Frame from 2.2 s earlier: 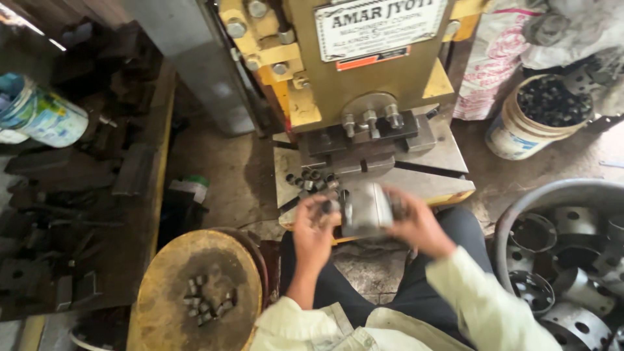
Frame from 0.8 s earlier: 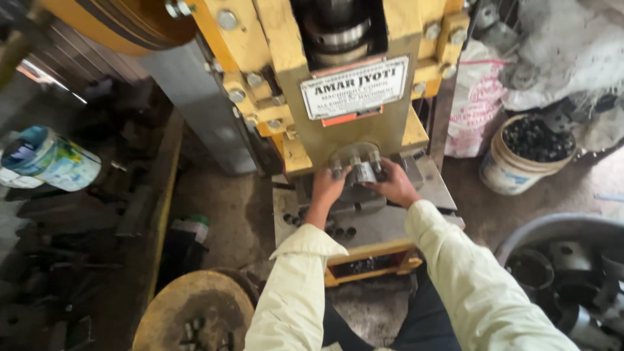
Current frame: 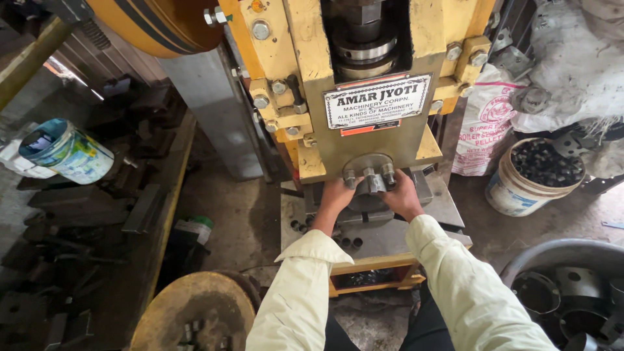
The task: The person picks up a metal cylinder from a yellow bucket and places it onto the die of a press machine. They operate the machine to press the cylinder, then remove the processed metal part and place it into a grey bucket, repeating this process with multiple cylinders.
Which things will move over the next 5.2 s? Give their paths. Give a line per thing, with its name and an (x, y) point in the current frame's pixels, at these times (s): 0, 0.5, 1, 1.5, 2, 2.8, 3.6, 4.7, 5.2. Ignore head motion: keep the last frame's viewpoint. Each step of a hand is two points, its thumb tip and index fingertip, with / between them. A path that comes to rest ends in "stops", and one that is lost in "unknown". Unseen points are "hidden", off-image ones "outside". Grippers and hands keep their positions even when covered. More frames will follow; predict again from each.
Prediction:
perforated metal cylinder: (370, 190) (370, 189) (370, 189) (372, 188) (372, 190) (372, 184) (357, 308) hidden hidden
left hand: (362, 178)/(354, 172) (363, 177)/(356, 175) (368, 184)/(358, 173) (366, 199)/(357, 177) (365, 199)/(359, 183) (366, 197)/(354, 176) (348, 296)/(350, 288) (406, 343)/(413, 331) (402, 329)/(407, 318)
right hand: (374, 190)/(381, 177) (375, 189)/(382, 177) (377, 190)/(383, 175) (377, 189)/(383, 175) (378, 189)/(387, 181) (379, 188)/(385, 174) (363, 302)/(360, 276) outside unknown

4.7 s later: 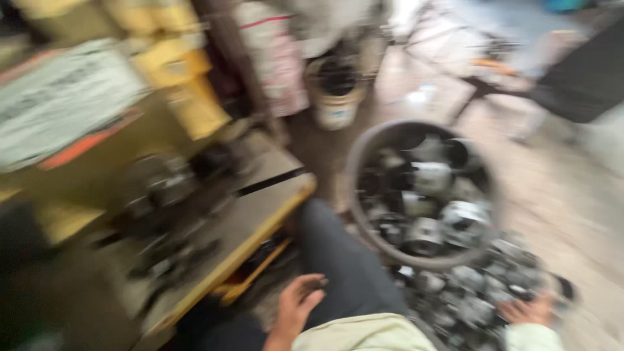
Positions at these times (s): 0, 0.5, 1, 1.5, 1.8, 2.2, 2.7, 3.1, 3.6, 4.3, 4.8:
perforated metal cylinder: hidden hidden hidden (213, 320) (210, 322) (224, 308) (244, 297) (214, 198) (203, 192) (206, 196) (202, 192)
small metal bushing: hidden hidden hidden outside outside outside (196, 284) (169, 258) hidden hidden hidden
left hand: (320, 293)/(320, 278) (308, 286)/(308, 274) outside outside outside/(158, 343) (196, 323)/(197, 314) (208, 285)/(191, 276) (185, 253)/(166, 245) (181, 194)/(172, 195) (189, 190)/(179, 191) (188, 184)/(182, 190)

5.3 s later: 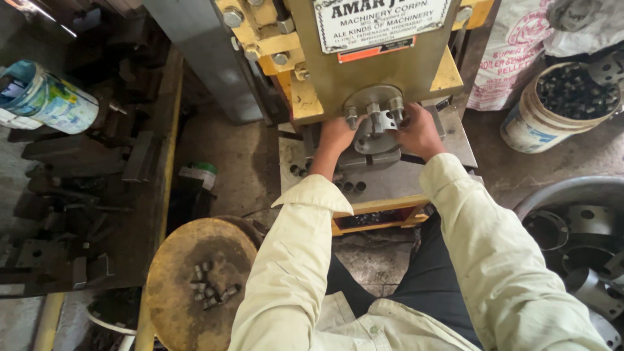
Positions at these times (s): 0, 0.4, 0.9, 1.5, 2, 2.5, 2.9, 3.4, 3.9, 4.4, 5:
perforated metal cylinder: (375, 130) (374, 128) (375, 128) (375, 126) (374, 125) (373, 126) (374, 126) (374, 127) (371, 172) (359, 236) (380, 141)
small metal bushing: hidden hidden hidden hidden hidden hidden hidden hidden (356, 195) (333, 229) hidden
left hand: (366, 116)/(355, 112) (365, 116)/(352, 122) (367, 115)/(356, 122) (365, 137)/(353, 117) (369, 135)/(356, 115) (368, 135)/(357, 117) (368, 135)/(359, 123) (370, 135)/(360, 126) (353, 198)/(327, 151) (250, 286)/(238, 275) (279, 223)/(275, 215)
right hand: (387, 132)/(396, 112) (386, 132)/(396, 116) (385, 130)/(395, 116) (386, 129)/(395, 115) (386, 130)/(396, 115) (385, 130)/(396, 114) (386, 130)/(397, 115) (387, 132)/(394, 115) (378, 197)/(385, 157) (370, 252)/(377, 219) (392, 154)/(403, 121)

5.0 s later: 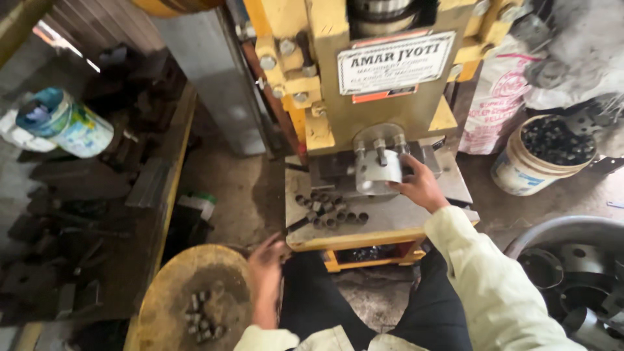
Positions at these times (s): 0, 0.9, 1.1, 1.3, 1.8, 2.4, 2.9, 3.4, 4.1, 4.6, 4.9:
perforated metal cylinder: (378, 172) (375, 161) stops
left hand: (280, 245)/(276, 236) (357, 157)/(353, 147) (361, 155)/(358, 152) (366, 153)/(359, 155) (366, 152)/(351, 160) (360, 151)/(349, 150) (365, 149)/(353, 148) (366, 149)/(356, 142) (345, 147)/(343, 147) (365, 164)/(353, 143) (364, 164)/(353, 144)
right hand: (389, 184)/(399, 155) (382, 169)/(389, 147) (381, 169)/(392, 142) (380, 167)/(393, 141) (381, 166)/(386, 145) stops

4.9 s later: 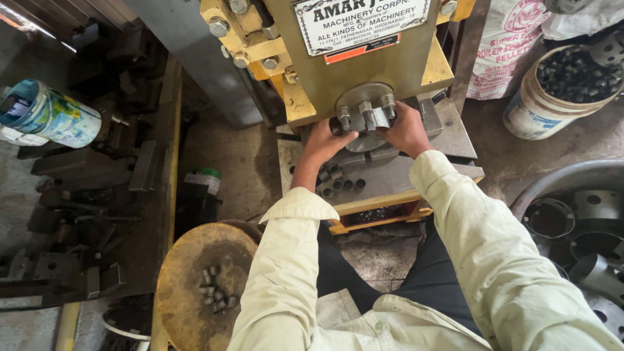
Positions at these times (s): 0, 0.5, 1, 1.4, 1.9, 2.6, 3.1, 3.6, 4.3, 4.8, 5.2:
perforated metal cylinder: (367, 127) (367, 127) (366, 127) (370, 148) (352, 227) (328, 291) (317, 306) (311, 285) (337, 254) (381, 197) (373, 134)
small metal bushing: (336, 126) (336, 126) (335, 127) (332, 164) (328, 228) hidden hidden hidden hidden hidden hidden
small metal bushing: hidden hidden hidden hidden hidden hidden hidden hidden (228, 295) (321, 199) (337, 143)
left hand: (356, 135)/(343, 115) (356, 135)/(340, 111) (356, 137)/(344, 116) (359, 167)/(342, 133) (336, 239)/(326, 217) (289, 316)/(271, 309) (277, 321)/(272, 319) (311, 300)/(293, 278) (240, 291)/(224, 283) (326, 206)/(317, 187) (347, 148)/(338, 133)
right hand: (377, 132)/(383, 111) (378, 132)/(387, 114) (377, 130)/(389, 116) (382, 155)/(387, 123) (370, 232)/(365, 192) (357, 328)/(348, 332) (332, 319)/outside (325, 306)/(306, 252) (357, 279)/(356, 233) (399, 219)/(398, 177) (383, 144)/(386, 114)

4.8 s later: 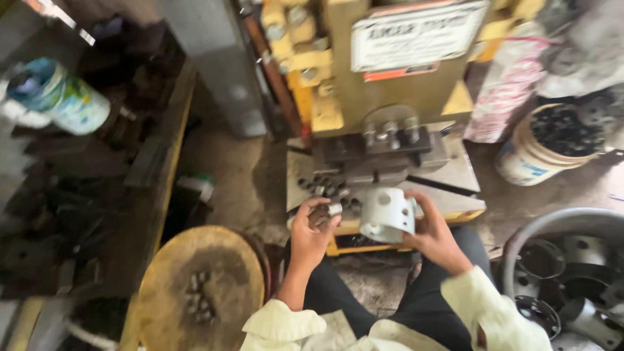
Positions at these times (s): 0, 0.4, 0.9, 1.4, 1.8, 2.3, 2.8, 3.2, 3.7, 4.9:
perforated metal cylinder: (387, 214) (381, 157) (383, 150) (376, 151) stops
small metal bushing: (332, 210) (350, 160) (356, 144) hidden hidden hidden hidden hidden hidden hidden
left hand: (337, 217)/(330, 198) (359, 165)/(351, 151) (374, 139)/(365, 142) (369, 141)/(353, 136) (370, 141)/(357, 140) (373, 140)/(360, 132) (375, 140)/(364, 133) (374, 142)/(364, 135) (363, 165)/(349, 135) (361, 162)/(347, 140)
right hand: (403, 237)/(405, 197) (390, 167)/(394, 140) (383, 158)/(392, 138) (379, 155)/(388, 138) (381, 153)/(390, 138) (384, 153)/(394, 137) stops

